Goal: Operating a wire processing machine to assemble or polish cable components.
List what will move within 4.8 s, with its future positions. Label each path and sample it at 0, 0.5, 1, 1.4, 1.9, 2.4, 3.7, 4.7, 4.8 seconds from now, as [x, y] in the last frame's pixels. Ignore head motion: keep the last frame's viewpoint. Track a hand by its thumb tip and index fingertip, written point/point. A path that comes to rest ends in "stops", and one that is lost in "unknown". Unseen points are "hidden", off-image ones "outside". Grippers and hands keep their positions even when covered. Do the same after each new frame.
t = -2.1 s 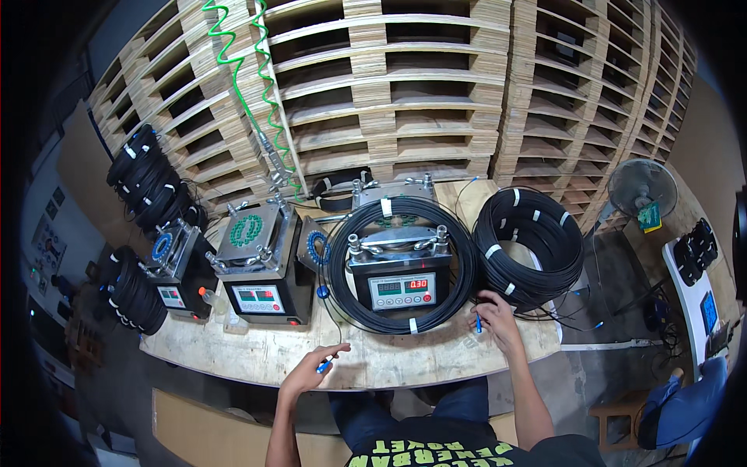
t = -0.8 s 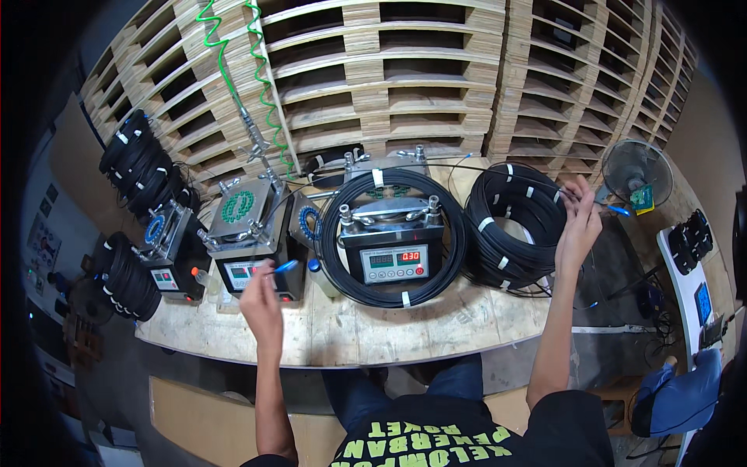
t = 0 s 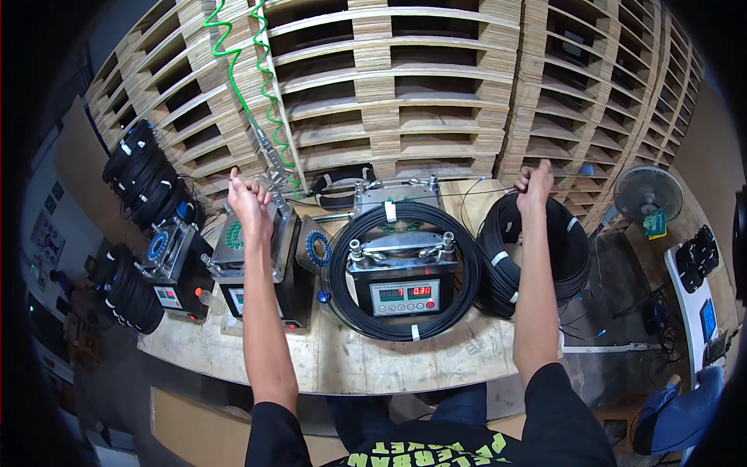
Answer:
left hand: [232, 178]/[236, 168] [322, 157]/[327, 156] [350, 182]/[354, 158] [354, 192]/[357, 163] [354, 189]/[351, 162] [354, 188]/[351, 162] [356, 183]/[353, 156] [371, 186]/[372, 175] [386, 197]/[386, 188]
right hand: [543, 160]/[533, 164] [475, 118]/[474, 118] [414, 164]/[412, 162] [416, 174]/[402, 170] [421, 192]/[413, 182] [414, 195]/[422, 189] [404, 125]/[402, 112] [390, 191]/[402, 186] [388, 188]/[401, 184]

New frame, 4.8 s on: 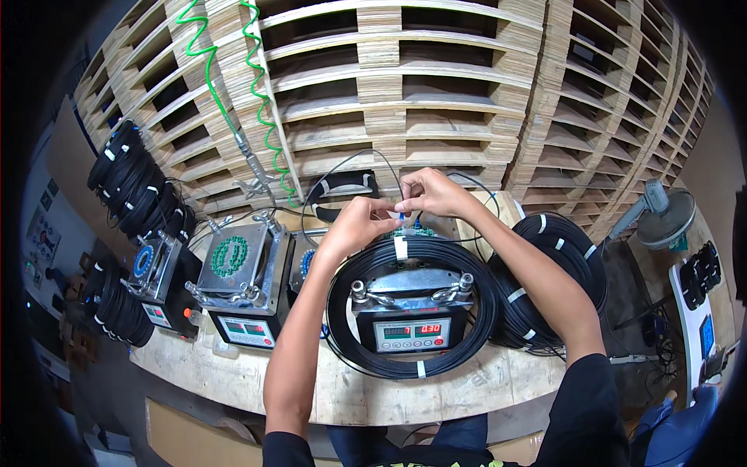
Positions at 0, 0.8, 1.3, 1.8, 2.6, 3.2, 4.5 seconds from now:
left hand: [394, 222]/[394, 210] [401, 222]/[396, 216] [400, 226]/[398, 220] [400, 226]/[395, 222] [398, 214]/[407, 205] [386, 211]/[411, 208] [389, 200]/[383, 200]
right hand: [397, 211]/[412, 206] [444, 201]/[444, 192] [489, 244]/[493, 235] [483, 244]/[481, 242] [420, 205]/[423, 205] [461, 185]/[455, 182] [446, 204]/[459, 187]

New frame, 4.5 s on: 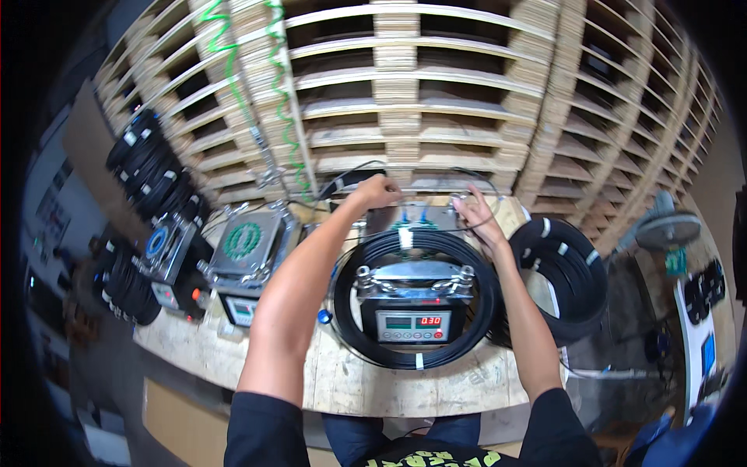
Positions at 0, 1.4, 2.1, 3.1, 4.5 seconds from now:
left hand: [404, 196]/[398, 196] [372, 185]/[376, 187] [368, 183]/[375, 192] [372, 274]/[366, 256] [366, 291]/[359, 275]
right hand: [457, 203]/[472, 188] [456, 209]/[467, 193] [456, 210]/[466, 194] [461, 203]/[462, 201] [504, 258]/[499, 255]

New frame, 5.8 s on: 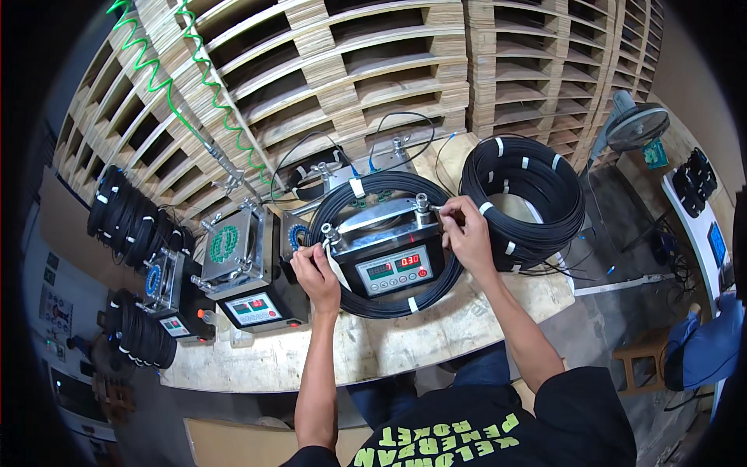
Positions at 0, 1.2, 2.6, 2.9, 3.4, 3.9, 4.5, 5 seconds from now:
left hand: [318, 249]/[320, 250] [319, 250]/[320, 249] [305, 259]/[303, 248] [308, 262]/[303, 246] [313, 274]/[308, 261] [302, 226]/[305, 220] [313, 215]/[324, 214] [308, 228]/[303, 222]
right hand: [444, 220]/[443, 216] [439, 212]/[442, 216] [447, 256]/[448, 245] [466, 237]/[472, 226] [448, 263]/[465, 233] [459, 193]/[451, 188] [459, 195]/[446, 207] [459, 195]/[458, 187]

